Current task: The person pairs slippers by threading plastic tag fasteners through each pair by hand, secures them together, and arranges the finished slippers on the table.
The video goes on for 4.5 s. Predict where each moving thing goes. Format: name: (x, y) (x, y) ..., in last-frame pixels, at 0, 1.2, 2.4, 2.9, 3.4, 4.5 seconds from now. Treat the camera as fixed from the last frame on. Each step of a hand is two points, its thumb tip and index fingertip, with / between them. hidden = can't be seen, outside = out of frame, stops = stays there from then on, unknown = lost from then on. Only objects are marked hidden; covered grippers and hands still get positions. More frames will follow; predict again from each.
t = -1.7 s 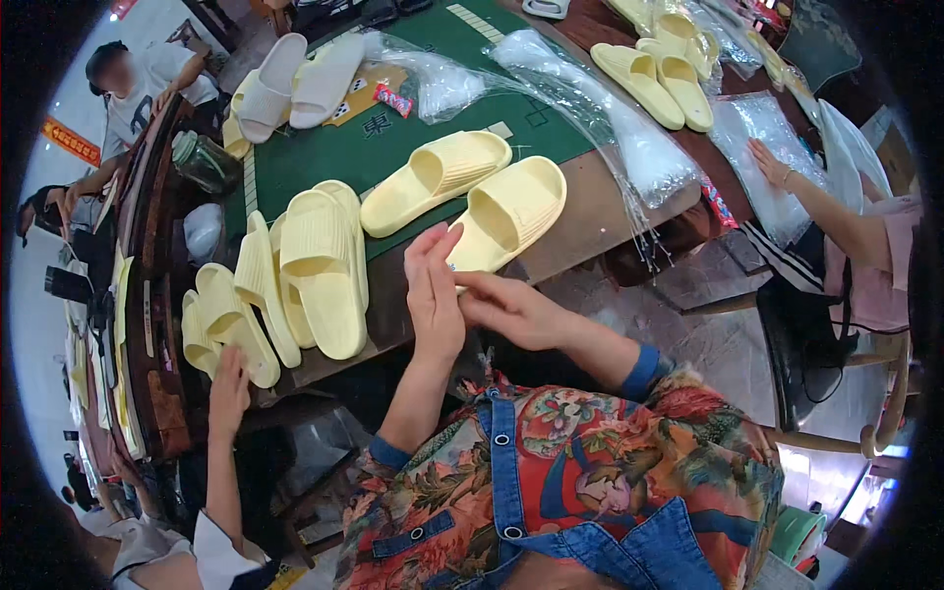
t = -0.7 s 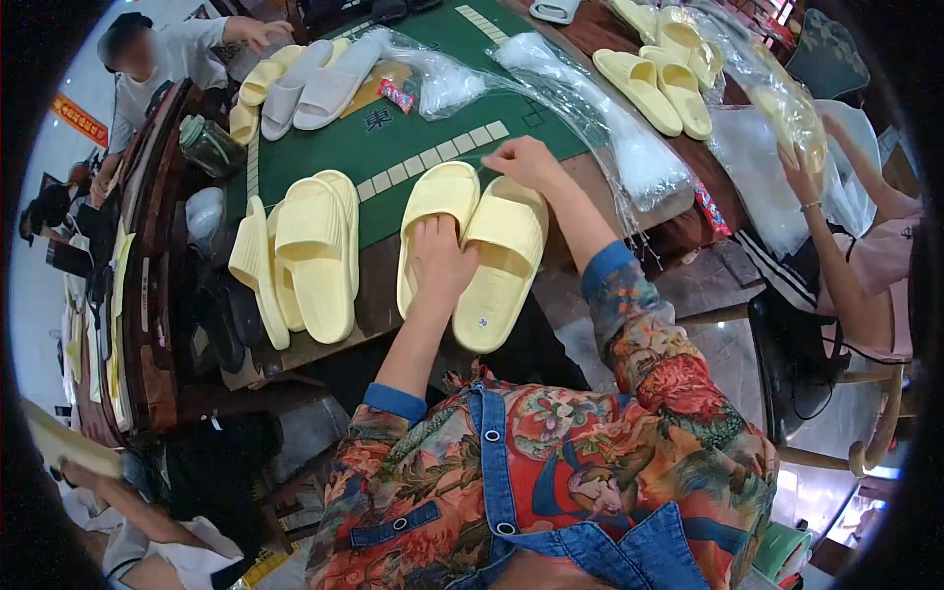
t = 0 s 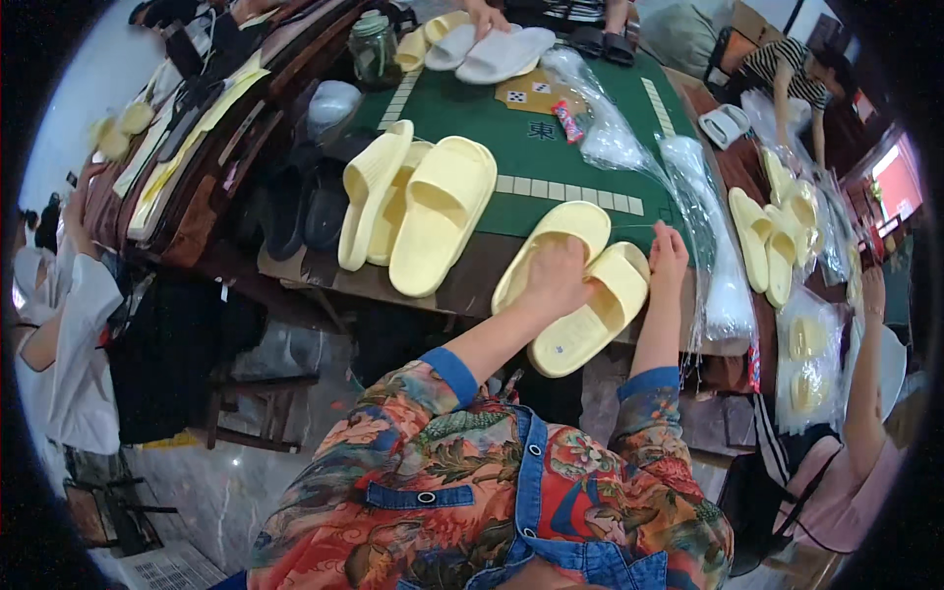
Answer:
pair of yellow slippers: (571, 288) (292, 192) hidden hidden hidden hidden
pair of yellow slippers: (763, 243) (763, 243) (769, 249) (757, 244) (727, 192) (555, 268)
thin clear plastic tag fastener: (659, 218) hidden (574, 239) (552, 226) (530, 191) hidden
left hand: (589, 278)/(572, 251) (290, 190)/(278, 184) (543, 252)/(541, 258) (530, 248)/(531, 256) (502, 234)/(515, 246) (479, 300)/(481, 275)
right hand: (660, 223)/(654, 231) (655, 224)/(648, 224) (770, 253)/(779, 259) (762, 235)/(765, 244) (734, 186)/(737, 194) (702, 252)/(677, 257)

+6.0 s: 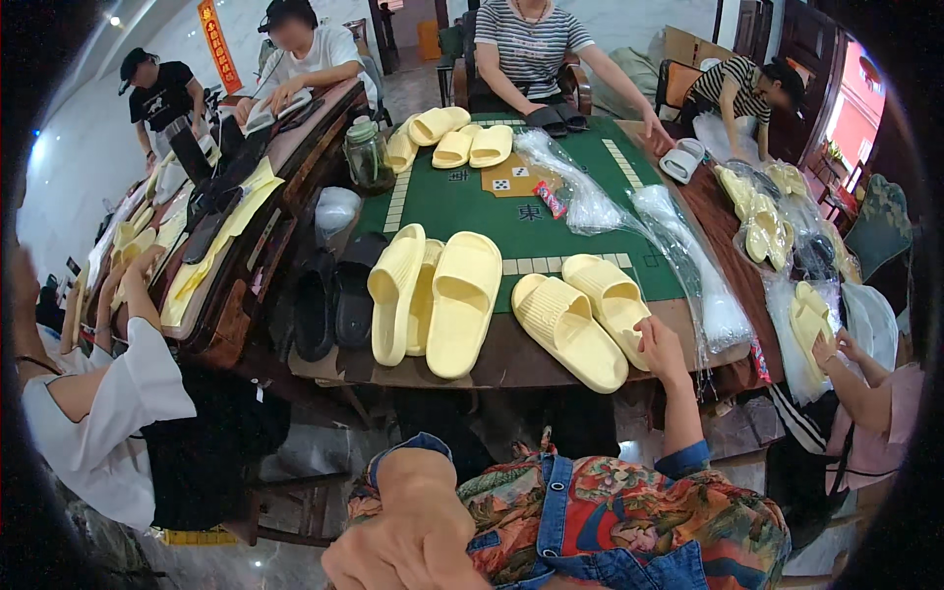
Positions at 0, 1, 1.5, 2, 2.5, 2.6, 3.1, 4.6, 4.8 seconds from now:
pair of yellow slippers: (590, 319) (588, 321) (590, 325) (578, 320) (575, 332) (566, 335) stops
right hand: (645, 320)/(640, 331) (624, 313)/(633, 308) (604, 313)/(616, 300) (589, 306)/(605, 307) (577, 312)/(593, 320) (574, 319)/(588, 328) (613, 262)/(612, 269) (610, 249)/(608, 253) (609, 250)/(607, 256)

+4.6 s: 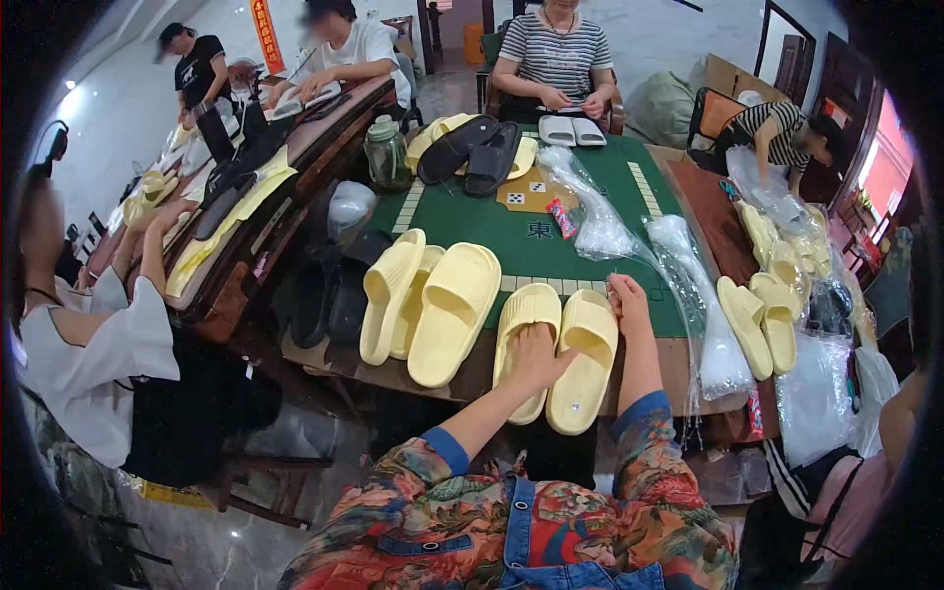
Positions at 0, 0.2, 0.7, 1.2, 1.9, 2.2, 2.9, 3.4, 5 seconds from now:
pair of yellow slippers: (556, 355) (550, 355) (554, 353) (556, 351) (545, 376) (550, 376) (553, 381) (332, 293) (323, 297)
thin clear plastic tag fastener: (608, 268) (606, 272) (610, 274) (614, 276) hidden hidden hidden (585, 288) hidden
left hand: (574, 349)/(545, 332) (565, 338)/(545, 331) (570, 338)/(548, 329) (567, 332)/(548, 329) (557, 355)/(542, 352) (559, 360)/(545, 356) (552, 363)/(541, 354) (322, 272)/(316, 281) (311, 282)/(305, 285)
right hand: (613, 276)/(611, 280) (612, 278)/(609, 283) (607, 285)/(606, 291) (624, 272)/(620, 280) (612, 279)/(594, 292) (602, 296)/(593, 301) (608, 288)/(595, 289) (606, 285)/(596, 287) (598, 285)/(591, 289)

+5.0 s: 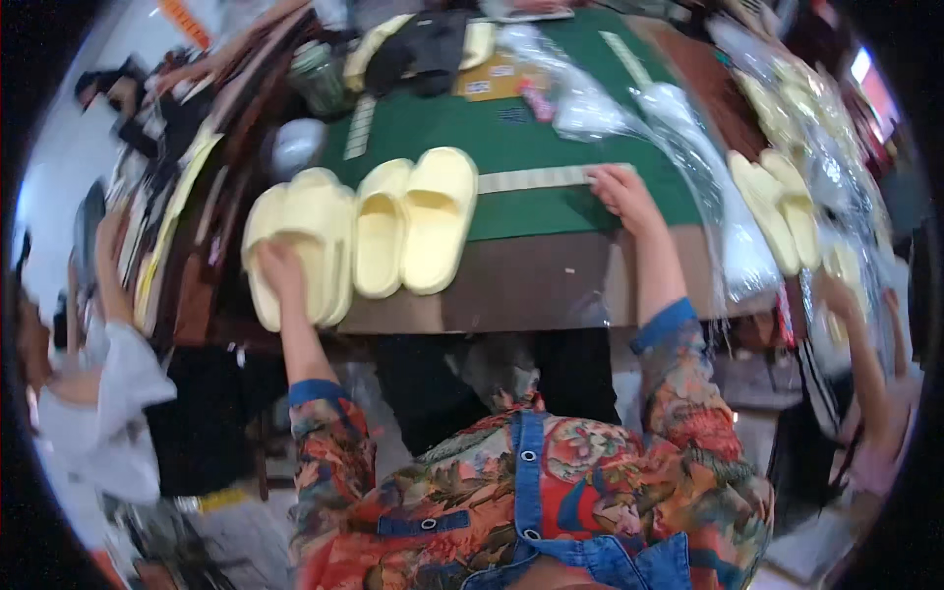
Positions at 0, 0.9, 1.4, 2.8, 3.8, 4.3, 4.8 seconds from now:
pair of yellow slippers: (774, 208) (774, 208) (769, 207) (588, 260) (560, 255) stops
left hand: (278, 238)/(273, 243) (548, 278)/(537, 248) (538, 277)/(533, 263) (548, 274)/(517, 236) (580, 273)/(590, 245) (575, 272)/(575, 266) (574, 262)/(575, 254)
right hand: (596, 171)/(589, 177) (632, 157)/(618, 163) (782, 204)/(787, 202) (685, 254)/(688, 253) (594, 262)/(600, 259) (595, 265)/(593, 264) (627, 246)/(624, 248)

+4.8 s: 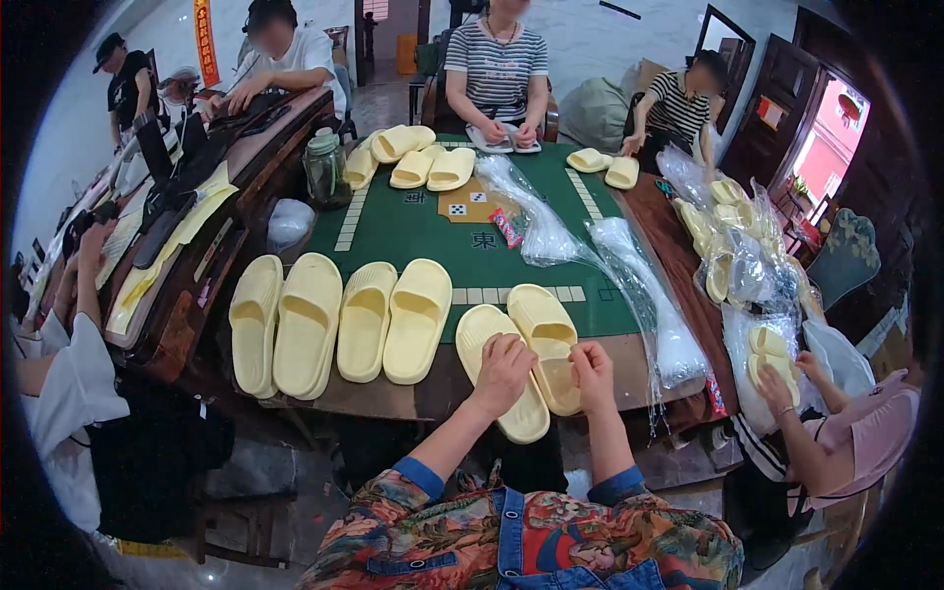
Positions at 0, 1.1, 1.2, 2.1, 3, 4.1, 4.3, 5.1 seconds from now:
pair of yellow slippers: (522, 358) (522, 359) (522, 361) (511, 359) (518, 374) (284, 326) stops
pair of yellow slippers: (771, 361) (771, 361) (771, 361) (771, 361) (771, 361) (771, 361) (771, 361) (668, 292)
left hand: (532, 363)/(533, 356) (536, 363)/(535, 355) (538, 370)/(536, 360) (522, 352)/(506, 353) (499, 351)/(496, 352) (264, 326)/(244, 317) (374, 354)/(357, 334) (466, 383)/(465, 376)
right hand: (574, 351)/(572, 352) (580, 345)/(578, 349) (583, 347)/(580, 352) (586, 326)/(573, 334) (596, 324)/(586, 328) (578, 326)/(567, 332) (568, 330)/(556, 342) (694, 302)/(700, 299)

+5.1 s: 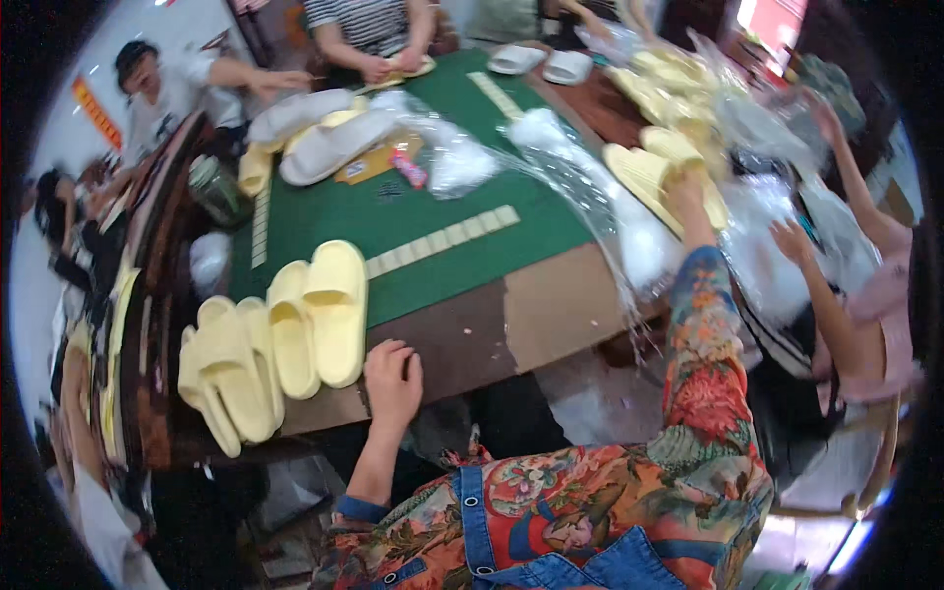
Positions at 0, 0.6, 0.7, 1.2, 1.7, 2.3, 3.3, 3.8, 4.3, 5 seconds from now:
pair of yellow slippers: (664, 180) (561, 205) (503, 284) (488, 320) stops
thin clear plastic tag fastener: hidden hidden hidden hidden (488, 227) (476, 237) (442, 213) (432, 211) (426, 229) (453, 198)
left hand: (432, 354)/(428, 347) (433, 351)/(420, 337) (434, 353)/(400, 324) (439, 355)/(410, 318) (453, 256)/(444, 259) (452, 251)/(450, 246) (437, 267)/(436, 271) (461, 243)/(459, 240) (451, 248)/(451, 246) (427, 241)/(431, 241)
right hand: (697, 187)/(704, 182) (571, 181)/(590, 185) (502, 266)/(520, 263) (533, 252)/(533, 248) (514, 259)/(516, 246) (495, 255)/(504, 225) (468, 224)/(472, 229) (460, 232)/(457, 228) (462, 244)/(467, 243) (460, 231)/(460, 227)

